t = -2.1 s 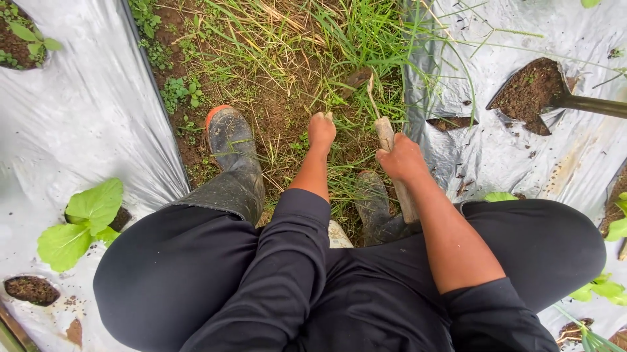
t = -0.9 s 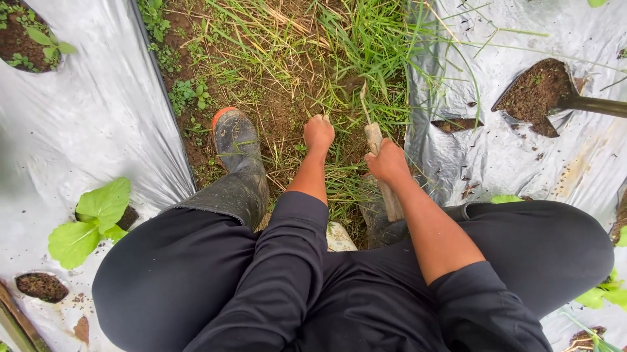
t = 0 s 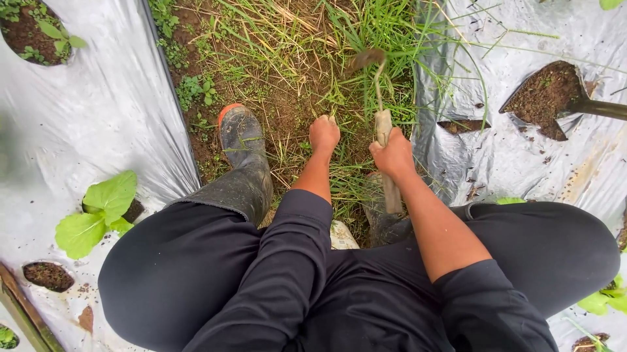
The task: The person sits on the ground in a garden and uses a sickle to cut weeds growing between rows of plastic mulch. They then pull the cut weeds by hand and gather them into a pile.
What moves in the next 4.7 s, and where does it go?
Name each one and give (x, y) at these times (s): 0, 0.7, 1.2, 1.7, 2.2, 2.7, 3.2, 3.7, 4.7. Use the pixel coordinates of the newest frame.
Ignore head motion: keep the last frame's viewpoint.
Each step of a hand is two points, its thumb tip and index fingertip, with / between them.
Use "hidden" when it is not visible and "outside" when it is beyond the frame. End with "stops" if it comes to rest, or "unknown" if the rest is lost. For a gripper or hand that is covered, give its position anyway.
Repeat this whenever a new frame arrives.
sickle with wooden handle: (383, 125) (383, 125) (372, 142) (389, 122) (430, 115) (526, 129) (412, 142) (398, 145) (425, 121)
left hand: (332, 120)/(331, 125) (331, 121)/(330, 125) (333, 132)/(330, 136) (325, 166)/(324, 164) (343, 179)/(324, 181) (364, 135)/(350, 119) (350, 125)/(348, 130) (353, 129)/(350, 132) (323, 141)/(322, 142)
right hand: (371, 147)/(382, 143) (371, 147)/(383, 142) (370, 160)/(380, 153) (380, 142)/(392, 137) (425, 146)/(430, 134) (504, 164)/(531, 165) (412, 173)/(425, 160) (396, 164)/(408, 161) (418, 154)/(432, 146)

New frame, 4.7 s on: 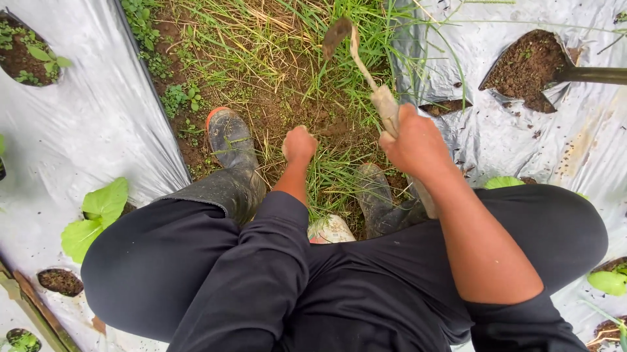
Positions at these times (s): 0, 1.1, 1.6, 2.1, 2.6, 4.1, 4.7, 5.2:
sickle with wooden handle: (386, 108) (451, 111) (444, 117) (425, 130) (435, 136) (454, 124) (452, 117) (437, 124)
left hand: (308, 138)/(307, 141) (301, 129)/(307, 123) (301, 180)/(306, 176) (304, 190)/(307, 192) (336, 159)/(330, 154) (360, 168)/(359, 146) (335, 154)/(340, 155) (314, 176)/(318, 181)
right hand: (382, 141)/(397, 132) (439, 144)/(467, 142) (429, 154)/(457, 155) (410, 163)/(441, 165) (417, 173)/(444, 173) (438, 159)/(464, 151) (436, 152)/(466, 146) (425, 164)/(451, 159)

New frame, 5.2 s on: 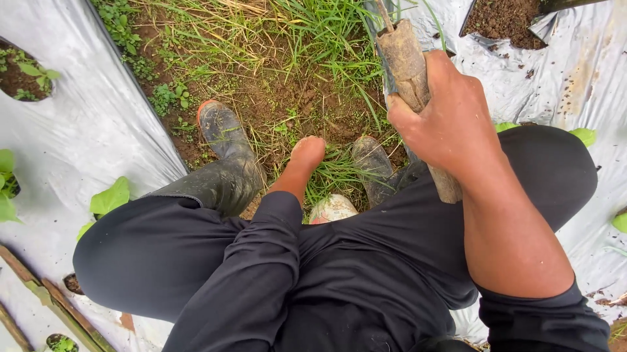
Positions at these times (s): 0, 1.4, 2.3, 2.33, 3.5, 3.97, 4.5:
sickle with wooden handle: (404, 57) (434, 54) (435, 78) (436, 84) (395, 122) (392, 133) (391, 136)
left hand: (311, 154)/(317, 159) (370, 138)/(357, 131) (358, 121)/(357, 131) (357, 122)/(357, 132) (360, 123)/(356, 125) (359, 125)/(354, 126) (355, 121)/(350, 121)
right hand: (398, 101)/(425, 91) (424, 100)/(448, 91) (426, 113)/(450, 104) (427, 119)/(452, 111) (387, 140)/(405, 142) (389, 144)/(404, 146) (385, 150)/(401, 152)

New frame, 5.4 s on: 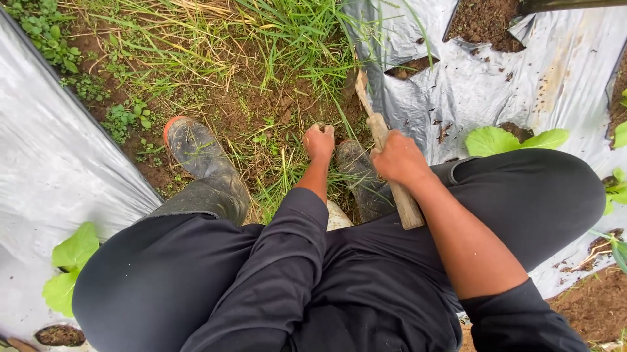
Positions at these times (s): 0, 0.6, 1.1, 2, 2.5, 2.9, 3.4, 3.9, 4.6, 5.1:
sickle with wooden handle: (379, 134) (382, 118) (406, 105) (423, 102) (427, 99) (427, 99) (425, 101) (425, 99) (427, 96) (411, 130)
left hand: (328, 129)/(324, 129) (346, 125)/(333, 129) (333, 128)/(329, 130) (357, 125)/(350, 121) (356, 127)/(358, 125) (365, 127)/(361, 127) (371, 147)/(364, 141) (378, 141)/(370, 135) (327, 131)/(321, 122) (295, 184)/(298, 182)
right hand: (373, 152)/(391, 150) (374, 146)/(395, 143) (399, 135)/(416, 131) (413, 135)/(430, 125) (417, 133)/(434, 123) (417, 134)/(433, 124) (414, 135)/(431, 127) (415, 131)/(430, 125) (417, 134)/(434, 131) (394, 168)/(412, 163)

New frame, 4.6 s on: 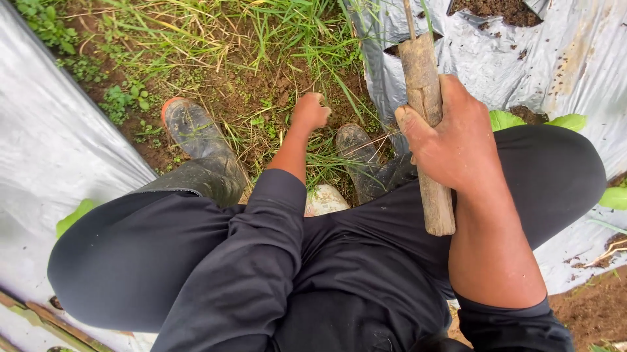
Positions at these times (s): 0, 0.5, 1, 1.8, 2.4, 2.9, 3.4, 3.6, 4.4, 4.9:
sickle with wooden handle: (420, 70) (388, 105) (383, 200) (441, 145) (470, 63) (385, 89) (359, 79) (357, 79) (350, 78) (351, 72)
clump of grassy weeds: hidden hidden hidden hidden (316, 25) (316, 25) (316, 25) (319, 32) (311, 39) (314, 40)
left hand: (330, 112)/(324, 103) (296, 166)/(299, 164) (297, 183)/(296, 177) (322, 91)/(318, 84) (359, 54)/(361, 55) (324, 45)/(328, 41) (325, 50)/(328, 29) (321, 51)/(325, 34) (319, 58)/(320, 42) (322, 61)/(323, 51)
right hand: (408, 113)/(428, 109) (372, 147)/(392, 142) (358, 223)/(374, 230) (383, 198)/(408, 171) (424, 110)/(437, 105) (371, 115)/(381, 114) (347, 99)/(365, 103) (344, 100)/(363, 103) (339, 100)/(357, 100) (340, 93)/(358, 94)

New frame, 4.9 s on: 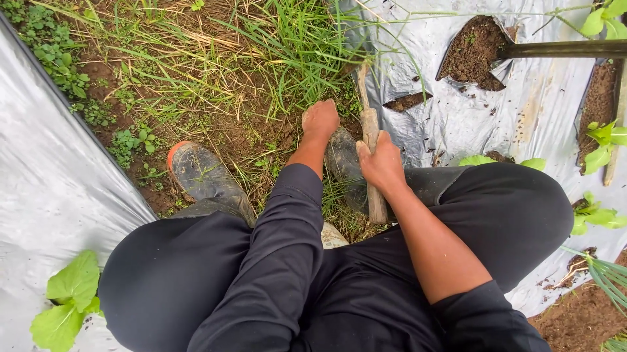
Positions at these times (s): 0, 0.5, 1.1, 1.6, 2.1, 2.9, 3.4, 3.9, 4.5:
sickle with wooden handle: (369, 127) (367, 138) (376, 124) (443, 121) (476, 155) (387, 125) (370, 129) (371, 129) (369, 137)
clump of grassy weeds: (326, 97) (327, 97) (323, 95) (315, 120) (303, 188) (337, 192) stops
left hand: (330, 114)/(329, 104) (335, 118)/(333, 116) (319, 103)/(320, 106) (301, 124)/(301, 124) (306, 183)/(294, 182) (330, 109)/(330, 98) (331, 111)/(329, 111) (334, 110)/(333, 113) (328, 114)/(325, 114)
right hand: (361, 144)/(374, 145) (361, 155)/(372, 155) (366, 141)/(378, 142) (423, 150)/(423, 145) (440, 187)/(458, 186) (379, 146)/(390, 146) (366, 148)/(376, 148) (365, 148)/(377, 149) (362, 154)/(375, 154)

